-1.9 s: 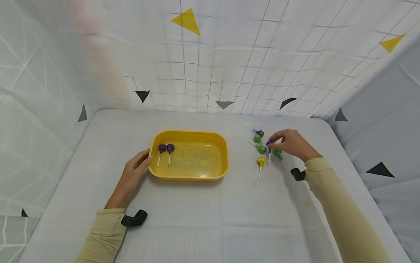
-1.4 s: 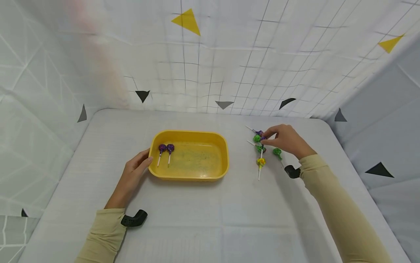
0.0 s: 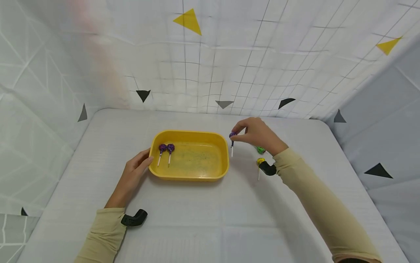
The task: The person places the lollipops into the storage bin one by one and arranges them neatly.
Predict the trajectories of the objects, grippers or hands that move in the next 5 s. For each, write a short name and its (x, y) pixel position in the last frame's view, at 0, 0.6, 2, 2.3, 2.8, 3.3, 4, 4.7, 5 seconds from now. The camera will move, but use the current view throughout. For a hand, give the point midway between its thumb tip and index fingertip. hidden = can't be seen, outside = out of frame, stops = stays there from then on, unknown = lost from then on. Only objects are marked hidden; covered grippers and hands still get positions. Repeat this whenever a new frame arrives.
purple lollipop: (232, 140) (220, 140) (200, 145) (197, 144) (192, 144) (187, 147) (181, 150) stops
right hand: (235, 138) (222, 138) (203, 142) (200, 141) (194, 142) (189, 145) (183, 146) stops

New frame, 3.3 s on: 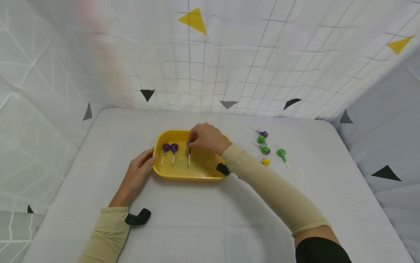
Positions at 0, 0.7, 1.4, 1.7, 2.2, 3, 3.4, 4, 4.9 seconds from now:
purple lollipop: (190, 148) (184, 151) stops
right hand: (192, 145) (186, 147) (184, 147) (184, 146) (184, 147) (185, 146) (185, 146) (185, 145) (194, 138)

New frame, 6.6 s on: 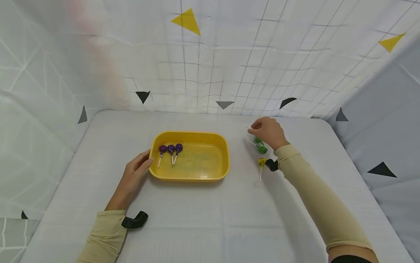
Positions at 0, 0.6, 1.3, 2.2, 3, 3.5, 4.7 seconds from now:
purple lollipop: (258, 133) (258, 132) (254, 133) (251, 136) (250, 135) (244, 135) (225, 135)
right hand: (254, 131) (266, 132) (260, 131) (256, 133) (255, 132) (249, 130) (229, 131)

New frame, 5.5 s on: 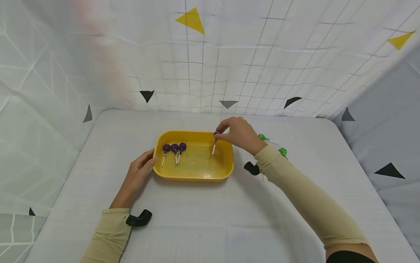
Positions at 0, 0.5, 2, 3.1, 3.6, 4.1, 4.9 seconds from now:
purple lollipop: (216, 140) (210, 141) (195, 147) (191, 151) stops
right hand: (220, 136) (213, 138) (198, 142) (193, 147) stops

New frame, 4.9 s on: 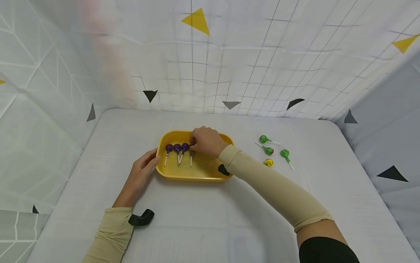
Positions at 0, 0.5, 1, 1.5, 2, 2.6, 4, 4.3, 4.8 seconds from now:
right hand: (194, 148) (194, 146) (197, 143) (204, 139) (216, 135) (231, 133) (264, 154) (269, 160) (270, 164)

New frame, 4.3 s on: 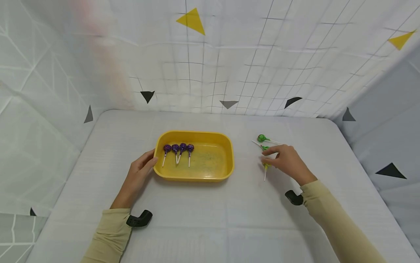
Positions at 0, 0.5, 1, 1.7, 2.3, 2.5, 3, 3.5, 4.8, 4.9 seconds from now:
yellow lollipop: (266, 167) (266, 165) (266, 165) (266, 165) (265, 163) (263, 162) (260, 159) (256, 154) (240, 144) (239, 144)
right hand: (267, 159) (268, 163) (269, 163) (269, 163) (267, 161) (266, 159) (263, 155) (259, 151) (242, 141) (241, 141)

